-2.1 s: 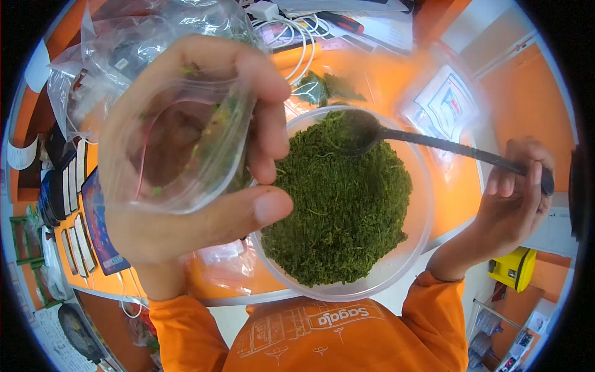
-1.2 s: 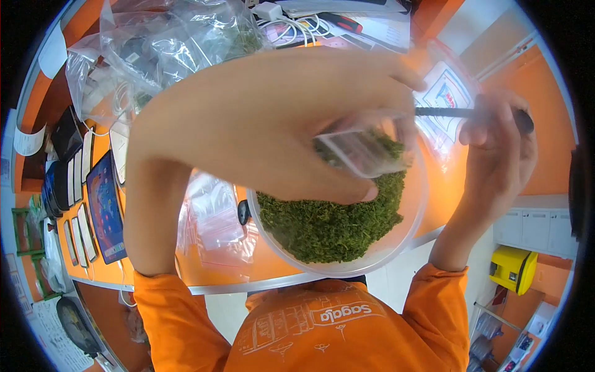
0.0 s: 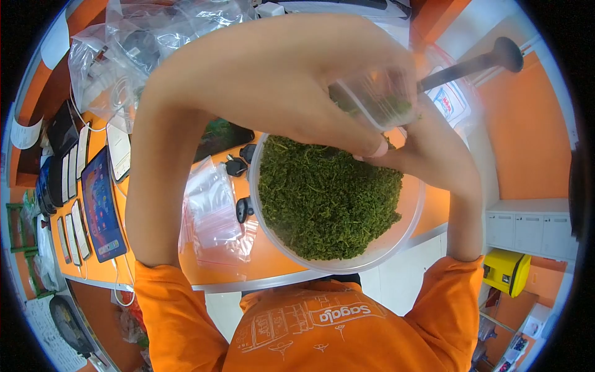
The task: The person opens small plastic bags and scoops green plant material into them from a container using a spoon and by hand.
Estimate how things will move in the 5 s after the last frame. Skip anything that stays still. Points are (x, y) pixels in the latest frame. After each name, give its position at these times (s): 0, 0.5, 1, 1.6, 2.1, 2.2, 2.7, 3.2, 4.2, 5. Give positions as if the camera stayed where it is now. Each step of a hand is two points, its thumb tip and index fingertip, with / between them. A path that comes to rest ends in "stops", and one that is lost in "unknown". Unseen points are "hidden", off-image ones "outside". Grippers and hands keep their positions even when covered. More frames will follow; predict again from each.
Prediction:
long black spoon: (428, 84) (428, 84) (428, 84) (428, 84) (428, 84) (428, 84) (428, 84) (428, 84) (428, 84) (423, 132)
small clear zip bag: (375, 99) (353, 91) (337, 88) (326, 81) (350, 143) (350, 149) (338, 167) (321, 171) (319, 132) (256, 176)
left hand: (382, 157)/(411, 118) (376, 156)/(401, 109) (362, 153)/(397, 111) (356, 149)/(381, 107) (374, 203)/(401, 150) (375, 205)/(401, 149) (367, 211)/(393, 157) (350, 215)/(388, 157) (354, 189)/(385, 131) (321, 206)/(349, 107)
right hand: (368, 151)/(365, 134) (353, 157)/(343, 111) (369, 150)/(365, 150) (444, 135)/(450, 128) (550, 183)/(553, 172) (552, 210)/(555, 202) (433, 253)/(445, 247) (338, 277)/(342, 269) (462, 128)/(456, 89) (499, 49)/(446, 42)

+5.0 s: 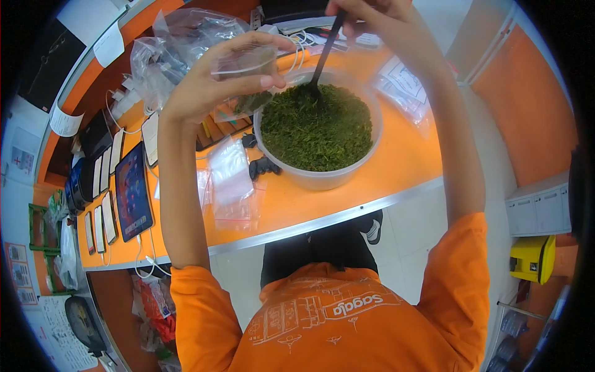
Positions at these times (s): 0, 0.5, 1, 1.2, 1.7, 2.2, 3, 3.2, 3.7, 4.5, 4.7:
long black spoon: (327, 50) (351, 100) (366, 82) (381, 64) (389, 3) (387, 19) (376, 130) stops
small clear zip bag: (247, 79) (216, 84) (241, 73) (263, 72) (288, 53) (291, 60) (286, 88) (296, 91) (313, 96) (319, 99) (312, 97)
left hand: (276, 84)/(287, 50) (247, 86)/(244, 60) (271, 85)/(260, 62) (279, 84)/(269, 60) (312, 85)/(288, 46) (316, 91)/(304, 56) (306, 79)/(319, 52) (317, 87)/(332, 57) (324, 101)/(340, 62) (313, 84)/(317, 76) (309, 75)/(306, 74)
right hand: outside/(327, 9) (389, 77)/(371, 89) (417, 53)/(398, 63) (446, 43)/(430, 48) outside (474, 8)/(447, 7) (401, 148)/(392, 140) (400, 96)/(388, 79) (349, 61)/(354, 50) (346, 62)/(352, 53) (331, 74)/(336, 61)

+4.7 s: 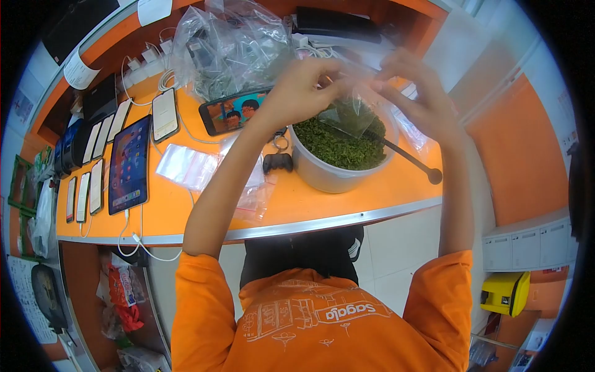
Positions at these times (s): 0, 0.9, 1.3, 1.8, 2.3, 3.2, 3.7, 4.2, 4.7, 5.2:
small clear zip bag: (353, 104) (333, 96) (324, 90) (341, 94) (329, 94) (332, 98) (340, 105) (347, 110) (347, 101) (349, 100)
left hand: (355, 86)/(349, 85) (338, 72)/(327, 70) (320, 65)/(314, 66) (331, 66)/(332, 68) (325, 65)/(320, 73) (333, 75)/(334, 75) (339, 77)/(339, 74) (346, 83)/(340, 79) (341, 70)/(338, 71) (341, 69)/(338, 68)
right hand: (377, 90)/(381, 81) (362, 96)/(372, 101) (363, 98)/(364, 93) (368, 75)/(373, 76) (365, 85)/(365, 84) (360, 85)/(368, 87) (360, 83)/(372, 68) (369, 87)/(369, 83) (382, 85)/(384, 91) (382, 85)/(385, 88)

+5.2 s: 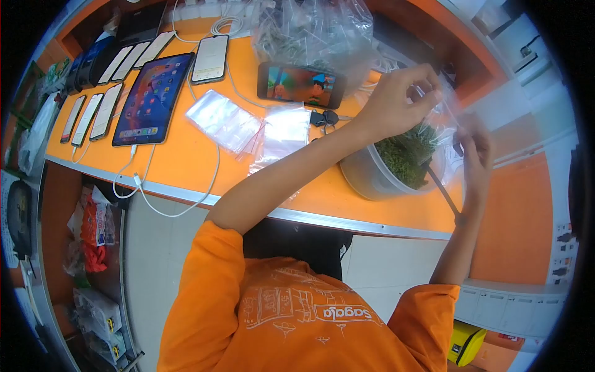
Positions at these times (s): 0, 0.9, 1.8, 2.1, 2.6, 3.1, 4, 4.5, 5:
small clear zip bag: (430, 126) (430, 131) (427, 136) (425, 120) (452, 73) hidden hidden hidden hidden
small clear zip bag: hidden hidden hidden hidden hidden (289, 149) (275, 147) (335, 231) (353, 223)
left hand: (441, 99)/(434, 95) (449, 108)/(443, 103) (447, 110)/(446, 102) (439, 93)/(437, 86) (451, 58)/(456, 44) (278, 163)/(280, 145) (256, 140)/(257, 137) (316, 212)/(314, 210) (334, 238)/(339, 225)
right hand: (460, 126)/(459, 130) (456, 124)/(458, 130) (449, 116)/(451, 122) (455, 123)/(456, 131) (445, 133)/(440, 131) (442, 146)/(440, 125) (478, 161)/(488, 146) (340, 233)/(349, 222) (332, 232)/(344, 238)

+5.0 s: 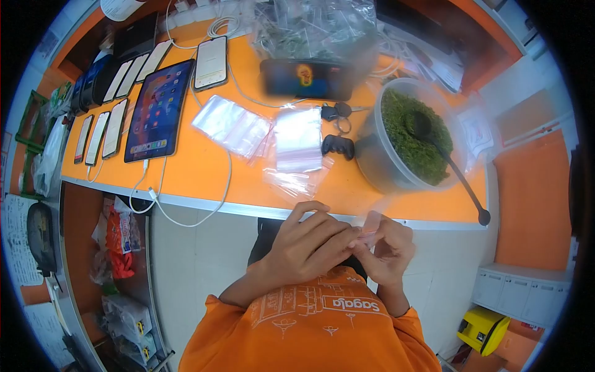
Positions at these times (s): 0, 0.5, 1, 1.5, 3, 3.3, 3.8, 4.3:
long black spoon: (449, 160) (449, 160) (449, 160) (449, 160) (449, 160) (449, 160) (454, 129) (460, 141)
small clear zip bag: (370, 228) (341, 225) (318, 222) (297, 222) (335, 243) (299, 218) (274, 208) (287, 204)
left hand: (350, 244)/(355, 232) (326, 240)/(322, 239) (298, 231)/(295, 232) (296, 211)/(281, 217) (343, 221)/(342, 206) (338, 216)/(298, 171) (310, 195)/(282, 169) (318, 191)/(296, 166)
right hand: (348, 239)/(361, 244) (328, 245)/(335, 238) (305, 244)/(317, 240) (300, 250)/(312, 252) (372, 261)/(405, 239) (478, 216)/(502, 216) (486, 150)/(479, 140) (507, 150)/(486, 145)

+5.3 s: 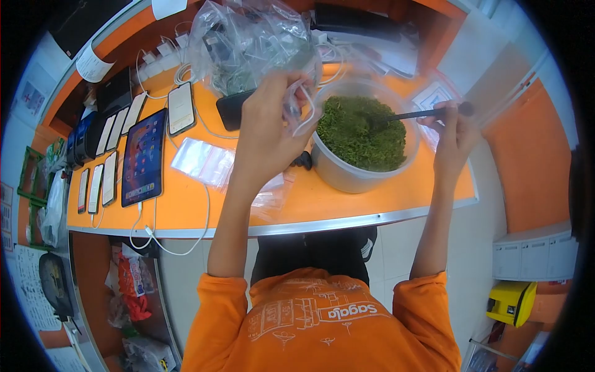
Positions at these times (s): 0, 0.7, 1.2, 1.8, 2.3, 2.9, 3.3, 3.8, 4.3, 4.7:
long black spoon: (414, 114) (445, 84) (437, 87) (459, 88) (405, 124) (435, 98) (459, 67) (460, 84) (401, 147) (376, 159)
small clear zip bag: (298, 108) (356, 82) (363, 83) (356, 102) (335, 80) (359, 67) (367, 74) (362, 83) (351, 95) (359, 101)
left hand: (317, 110)/(307, 83) (356, 101)/(355, 72) (372, 110)/(370, 79) (380, 101)/(387, 83) (360, 67)/(363, 49) (368, 77)/(363, 52) (372, 89)/(363, 61) (388, 104)/(381, 73) (366, 89)/(381, 68) (370, 105)/(395, 85)
right hand: (452, 103)/(434, 109) (502, 88)/(485, 86) (482, 101)/(466, 90) (516, 130)/(490, 107) (437, 118)/(422, 121) (488, 103)/(471, 104) (525, 93)/(494, 79) (517, 115)/(496, 100) (410, 157)/(409, 148) (384, 92)/(386, 79)

